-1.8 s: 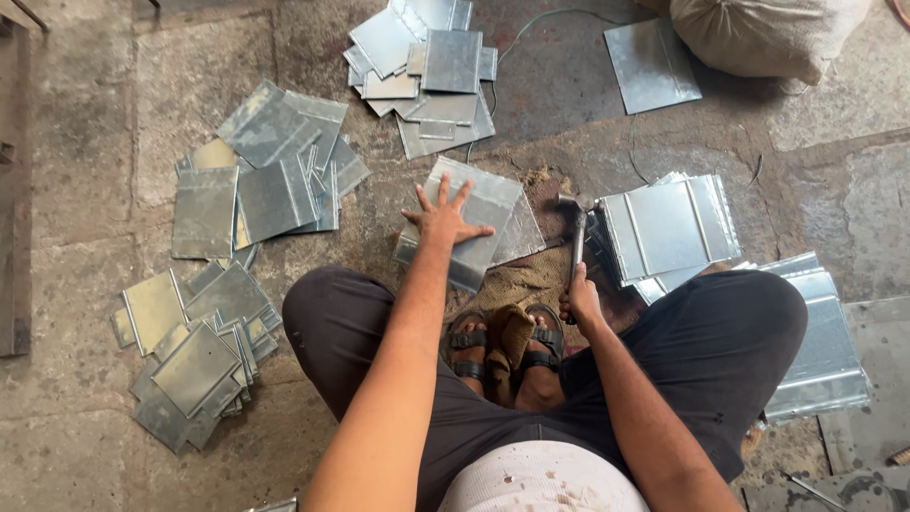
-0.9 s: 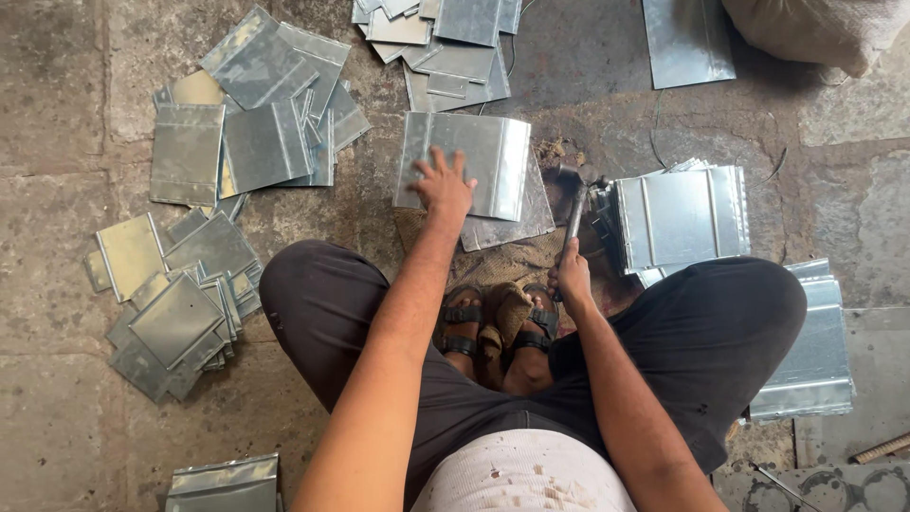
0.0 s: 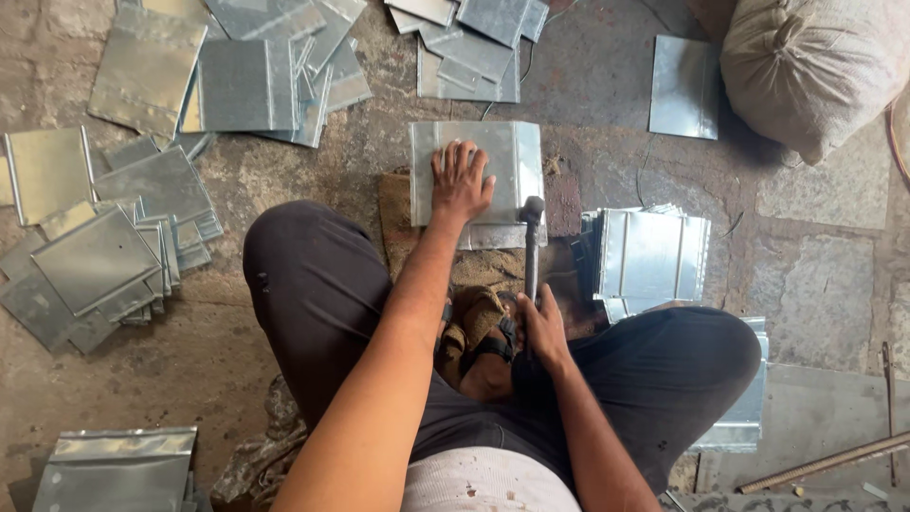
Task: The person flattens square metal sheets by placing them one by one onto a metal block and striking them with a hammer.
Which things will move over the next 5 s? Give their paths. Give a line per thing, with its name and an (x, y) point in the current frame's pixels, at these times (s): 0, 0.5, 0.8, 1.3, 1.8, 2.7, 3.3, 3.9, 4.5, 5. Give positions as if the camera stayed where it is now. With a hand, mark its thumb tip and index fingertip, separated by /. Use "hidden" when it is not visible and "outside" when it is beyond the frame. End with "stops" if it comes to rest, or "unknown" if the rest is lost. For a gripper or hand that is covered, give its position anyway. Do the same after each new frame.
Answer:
metal hammer: (532, 253) (550, 234) (818, 405) (665, 221) (556, 223) (794, 223) (684, 174) (607, 196) (573, 211) (630, 253)
square ridged metal sheet: (476, 174) (472, 175) (473, 173) (474, 170) (473, 175) (477, 184) (474, 201) stops
left hand: (491, 178)/(480, 159) (495, 174)/(492, 143) (492, 169)/(495, 144) (490, 166)/(494, 141) (487, 173)/(492, 146) (489, 188)/(494, 160) (484, 206)/(489, 176) (487, 206)/(490, 180) (486, 197)/(489, 168) (486, 199)/(488, 168)
right hand: (523, 291)/(528, 299) (560, 276)/(542, 292) (721, 376)/(682, 332) (633, 293)/(607, 301) (560, 266)/(548, 285) (703, 278)/(669, 261) (651, 251)/(619, 258) (608, 253)/(581, 273) (570, 250)/(557, 264) (594, 264)/(578, 260)

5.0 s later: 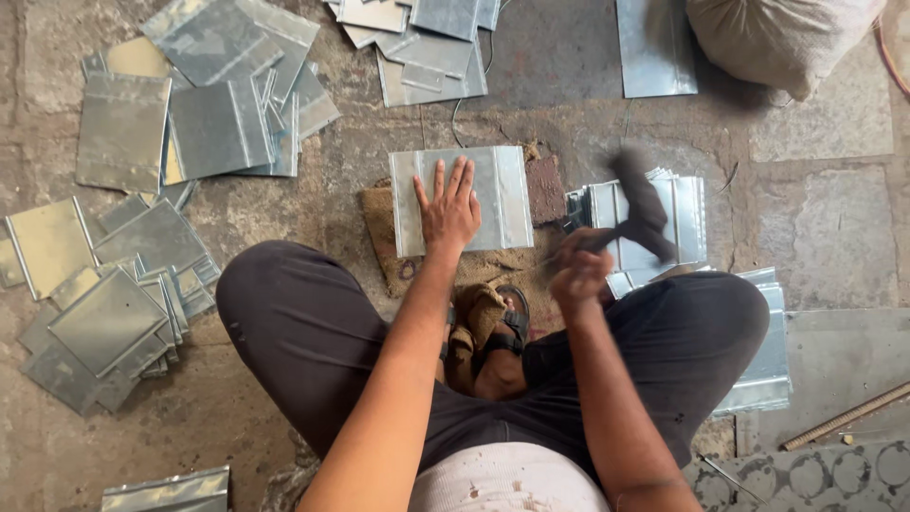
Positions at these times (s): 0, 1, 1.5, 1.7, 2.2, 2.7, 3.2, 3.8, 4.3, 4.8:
metal hammer: (619, 232) (556, 145) (512, 171) (525, 181) (503, 204) (521, 184) (511, 229) (561, 218) stops
square ridged metal sheet: (461, 201) (457, 209) (453, 207) (455, 206) (446, 199) (441, 186) (444, 183) (449, 196) (471, 184) (258, 73)
left hand: (472, 194)/(469, 162) (471, 200)/(465, 167) (470, 197)/(464, 164) (473, 198)/(464, 166) (467, 185)/(457, 153) (458, 176)/(447, 143) (457, 172)/(446, 138) (453, 183)/(438, 149) (398, 184)/(388, 182) (331, 159)/(304, 151)
right hand: (582, 249)/(568, 245) (577, 199)/(563, 222) (540, 203)/(536, 226) (537, 211)/(532, 228) (529, 223)/(533, 242) (540, 222)/(534, 239) (536, 247)/(539, 263) (560, 234)/(546, 262) (543, 218)/(534, 239) (518, 233)/(529, 229)

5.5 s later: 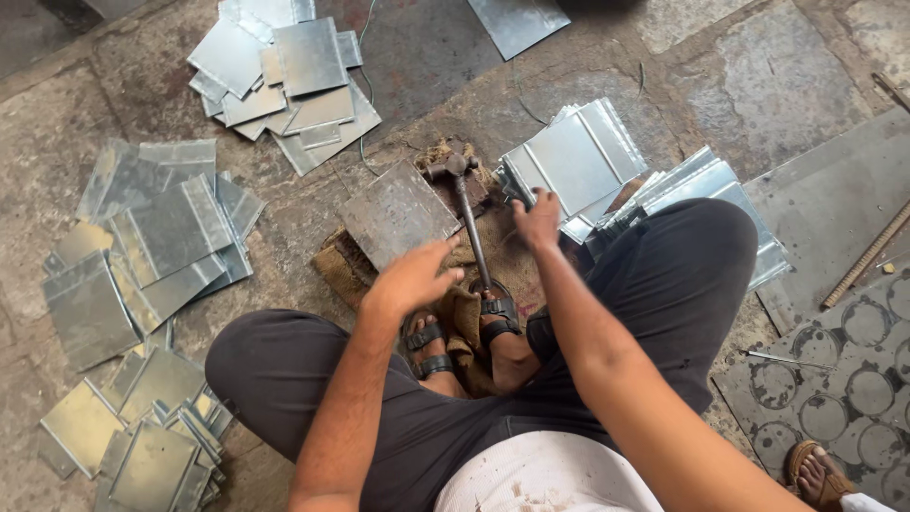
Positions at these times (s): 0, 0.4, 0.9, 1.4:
square ridged metal sheet: (573, 161) (563, 158) (542, 136) (482, 166)
left hand: (458, 271)/(452, 237) (434, 256)/(419, 223) (432, 241)/(416, 210) (368, 181)/(374, 174)
right hand: (511, 203)/(532, 195) (527, 228)/(560, 195) (527, 176)/(537, 179) (477, 162)/(472, 165)

